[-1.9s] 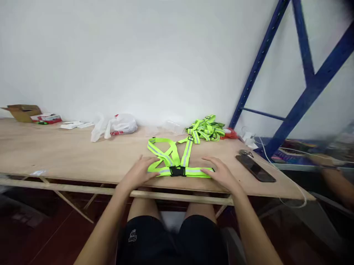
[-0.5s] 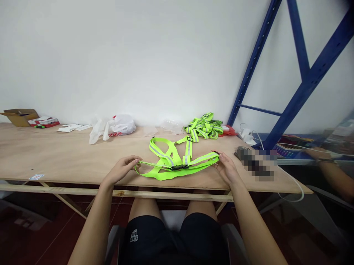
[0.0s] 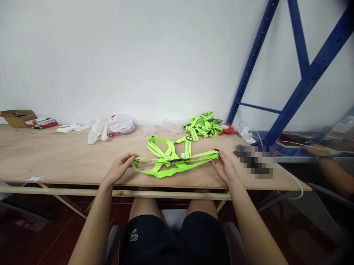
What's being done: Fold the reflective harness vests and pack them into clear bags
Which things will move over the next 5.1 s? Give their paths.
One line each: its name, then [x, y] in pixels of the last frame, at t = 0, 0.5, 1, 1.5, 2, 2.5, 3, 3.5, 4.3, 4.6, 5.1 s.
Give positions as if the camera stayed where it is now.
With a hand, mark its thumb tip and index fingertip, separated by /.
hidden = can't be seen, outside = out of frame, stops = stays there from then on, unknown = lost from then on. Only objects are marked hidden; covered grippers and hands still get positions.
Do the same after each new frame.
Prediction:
left hand: [136, 156]/[139, 157] [138, 162]/[140, 158] [138, 174]/[141, 168] [160, 174]/[162, 165] [172, 184]/[174, 172] [181, 190]/[179, 171] [180, 193]/[182, 171] [180, 191]/[182, 172] [182, 190]/[182, 172] [183, 189]/[182, 172] [183, 186]/[182, 175]
right hand: [219, 151]/[213, 150] [216, 155]/[212, 151] [211, 171]/[208, 164] [199, 167]/[197, 157] [187, 176]/[183, 174] [189, 164]/[187, 161] [185, 170]/[184, 163] [181, 162]/[182, 153] [175, 154]/[186, 146] [176, 152]/[186, 144] [177, 154]/[181, 150]

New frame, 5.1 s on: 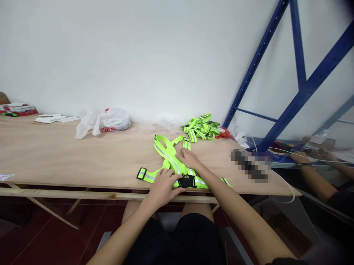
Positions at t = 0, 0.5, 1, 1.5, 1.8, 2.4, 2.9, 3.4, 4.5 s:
right hand: [175, 155]/[179, 151] [181, 148]/[181, 143] [184, 146]/[185, 144] [183, 146]/[183, 144] [183, 144]/[182, 144] [183, 142]/[181, 141] [182, 141]/[181, 141] [182, 141]/[180, 142] [164, 128]/[161, 129]

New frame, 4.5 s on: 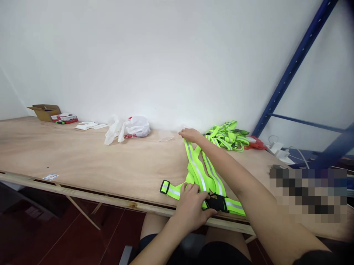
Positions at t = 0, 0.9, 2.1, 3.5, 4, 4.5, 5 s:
neon green reflective harness vest: [204, 177] [199, 179] [203, 172] [207, 174] [212, 167] [212, 171] [209, 173]
left hand: [218, 214]/[209, 200] [211, 210]/[207, 201] [214, 196]/[203, 176] [177, 170]/[173, 166] [236, 175]/[227, 166] [239, 198]/[234, 189] [235, 209]/[230, 204]

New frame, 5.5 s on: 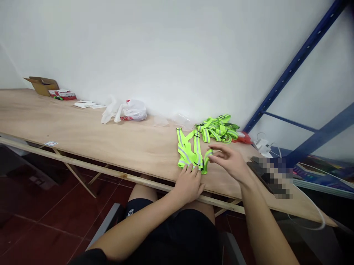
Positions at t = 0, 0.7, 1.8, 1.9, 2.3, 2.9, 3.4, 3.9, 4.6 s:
neon green reflective harness vest: [190, 153] [187, 143] [185, 161] [184, 160] [185, 158] [186, 154] [186, 154] [187, 155] [189, 158]
left hand: [205, 184]/[200, 173] [192, 168]/[191, 170] [179, 187]/[182, 183] [177, 185]/[182, 183] [180, 181]/[180, 179] [185, 161]/[181, 164] [184, 162]/[181, 164] [185, 163]/[182, 165] [185, 171]/[185, 162]
right hand: [206, 157]/[206, 148] [177, 157]/[173, 152] [190, 191]/[184, 176] [193, 189]/[184, 176] [194, 184]/[187, 174] [192, 164]/[188, 161] [192, 164]/[188, 161] [192, 168]/[190, 157] [188, 185]/[191, 164]

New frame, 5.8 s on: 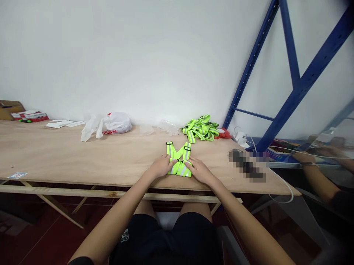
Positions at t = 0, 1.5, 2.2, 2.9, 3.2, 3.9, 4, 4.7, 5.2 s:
neon green reflective harness vest: [179, 160] [179, 168] [179, 163] [178, 176] [178, 177] [177, 163] [177, 163] [178, 167] [177, 168]
left hand: [177, 159]/[172, 162] [177, 181]/[172, 175] [176, 158]/[172, 156] [178, 186]/[178, 170] [173, 190]/[176, 174] [175, 156]/[170, 159] [174, 156]/[169, 156] [175, 156]/[173, 155] [174, 156]/[173, 152]
right hand: [185, 162]/[183, 166] [185, 183]/[183, 172] [183, 161]/[182, 156] [184, 178]/[179, 168] [182, 198]/[178, 170] [178, 157]/[182, 161] [178, 156]/[182, 157] [178, 157]/[178, 160] [177, 158]/[177, 160]

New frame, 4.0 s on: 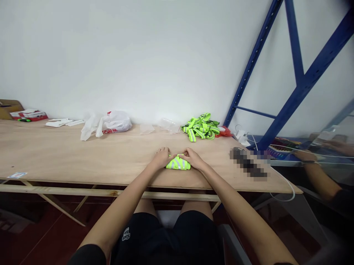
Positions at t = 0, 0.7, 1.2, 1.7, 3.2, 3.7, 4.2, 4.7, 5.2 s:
neon green reflective harness vest: [178, 162] [178, 165] [178, 167] [175, 163] [179, 153] [179, 155] [179, 155] [188, 147] [194, 146]
small clear plastic bag: [148, 130] [148, 130] [148, 130] [148, 130] hidden hidden [147, 130] [165, 146] [174, 150]
right hand: [179, 154]/[182, 156] [178, 155]/[179, 158] [178, 157]/[177, 158] [176, 162]/[174, 152] [176, 159]/[178, 148] [176, 159]/[178, 148] [176, 159]/[179, 148] [185, 151]/[188, 143] [191, 149]/[194, 141]

